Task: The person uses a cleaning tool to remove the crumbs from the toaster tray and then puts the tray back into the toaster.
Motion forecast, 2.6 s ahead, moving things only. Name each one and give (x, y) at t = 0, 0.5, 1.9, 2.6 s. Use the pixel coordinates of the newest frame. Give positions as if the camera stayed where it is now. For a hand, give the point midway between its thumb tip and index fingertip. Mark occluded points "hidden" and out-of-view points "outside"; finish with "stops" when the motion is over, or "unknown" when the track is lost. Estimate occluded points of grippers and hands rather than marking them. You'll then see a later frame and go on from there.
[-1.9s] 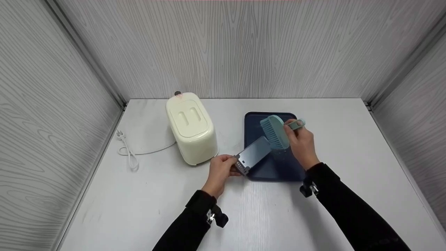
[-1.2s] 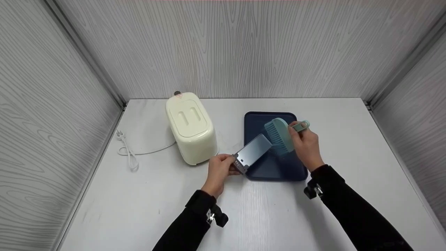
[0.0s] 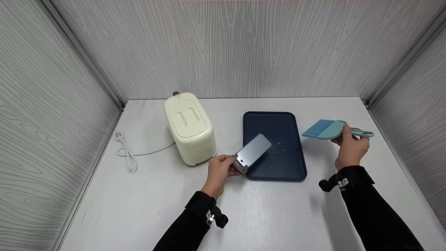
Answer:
teal hand brush: (332, 130) (335, 138) (332, 149) (334, 145)
right hand: (342, 124) (344, 135) (337, 163) (312, 144)

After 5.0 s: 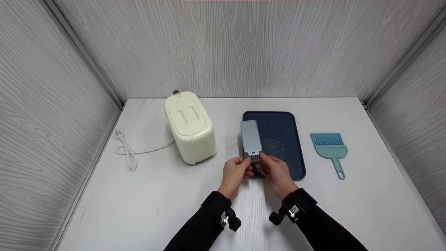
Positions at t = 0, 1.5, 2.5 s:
left hand: (248, 157) (220, 126) (170, 116)
right hand: (257, 152) (266, 149) (262, 154)

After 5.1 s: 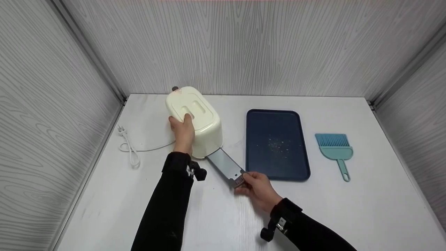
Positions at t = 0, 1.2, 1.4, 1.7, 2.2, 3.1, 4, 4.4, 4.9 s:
metal crumb tray: (227, 167) (222, 164) (222, 164) (221, 163) (219, 162) (216, 160) stops
right hand: (239, 173) (232, 169) (231, 168) (230, 167) (227, 164) (221, 158) (216, 152) stops

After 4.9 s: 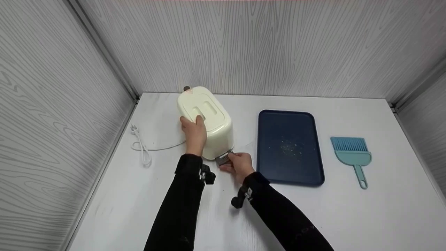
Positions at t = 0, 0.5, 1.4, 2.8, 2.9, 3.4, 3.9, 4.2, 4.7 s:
right hand: (225, 152) (224, 150) (224, 149) (225, 149) (224, 149) (224, 148) (229, 148) (235, 136) (227, 145)

